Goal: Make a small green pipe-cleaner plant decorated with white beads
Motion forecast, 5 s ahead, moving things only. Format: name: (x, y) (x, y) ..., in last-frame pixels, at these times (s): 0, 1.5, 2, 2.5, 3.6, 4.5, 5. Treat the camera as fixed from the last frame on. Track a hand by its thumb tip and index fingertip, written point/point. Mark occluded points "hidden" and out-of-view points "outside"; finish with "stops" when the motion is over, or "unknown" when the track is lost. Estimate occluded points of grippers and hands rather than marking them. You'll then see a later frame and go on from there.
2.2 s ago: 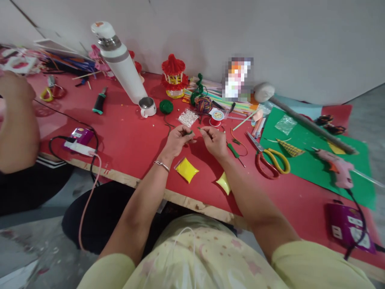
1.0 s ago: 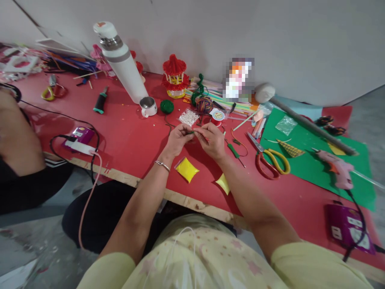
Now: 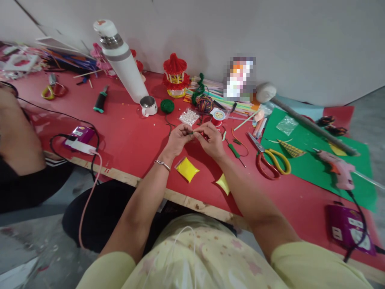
left hand: (197, 135)/(190, 132) (194, 133)/(188, 121) (187, 127)/(188, 131) (189, 128)/(189, 130) (191, 131)/(191, 136) (193, 131)/(193, 127) (195, 132)/(195, 131)

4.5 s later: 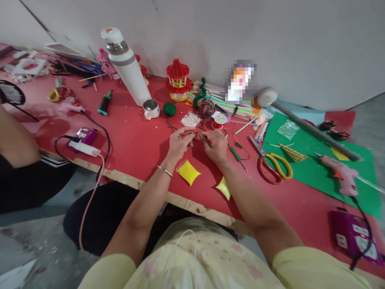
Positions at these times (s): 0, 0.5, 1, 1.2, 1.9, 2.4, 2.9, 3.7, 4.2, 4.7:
left hand: (194, 134)/(195, 130) (196, 135)/(196, 134) (195, 135)/(196, 134) (195, 135)/(196, 134) (195, 135)/(197, 136) (196, 138)/(197, 136) (198, 138)/(196, 139) (198, 138)/(196, 137) (195, 132)/(192, 137) (197, 136)/(194, 133)

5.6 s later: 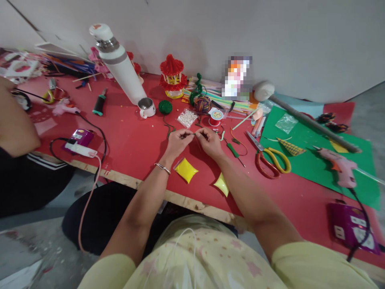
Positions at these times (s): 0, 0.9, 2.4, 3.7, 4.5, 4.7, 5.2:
right hand: (197, 133)/(196, 136) (192, 138)/(191, 135) (196, 133)/(196, 137) (197, 130)/(206, 141) stops

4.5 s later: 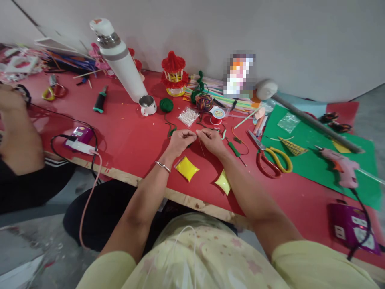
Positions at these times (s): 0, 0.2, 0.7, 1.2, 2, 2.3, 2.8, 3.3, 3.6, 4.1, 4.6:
right hand: (197, 131)/(206, 140) (197, 131)/(206, 140) (197, 130)/(205, 140) (198, 131)/(206, 141) (198, 130)/(205, 142) (198, 137)/(196, 136) (199, 135)/(198, 138) (200, 133)/(198, 128) (199, 133)/(199, 137) (200, 131)/(202, 137) (204, 129)/(200, 127)

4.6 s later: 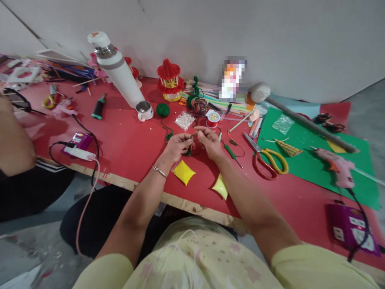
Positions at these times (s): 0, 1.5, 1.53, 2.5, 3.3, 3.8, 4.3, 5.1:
small green pipe-cleaner stem with thin wire: (191, 142) (184, 137) stops
left hand: (196, 140)/(192, 141) (185, 137)/(188, 137) stops
right hand: (198, 133)/(195, 130) (190, 134)/(191, 138) stops

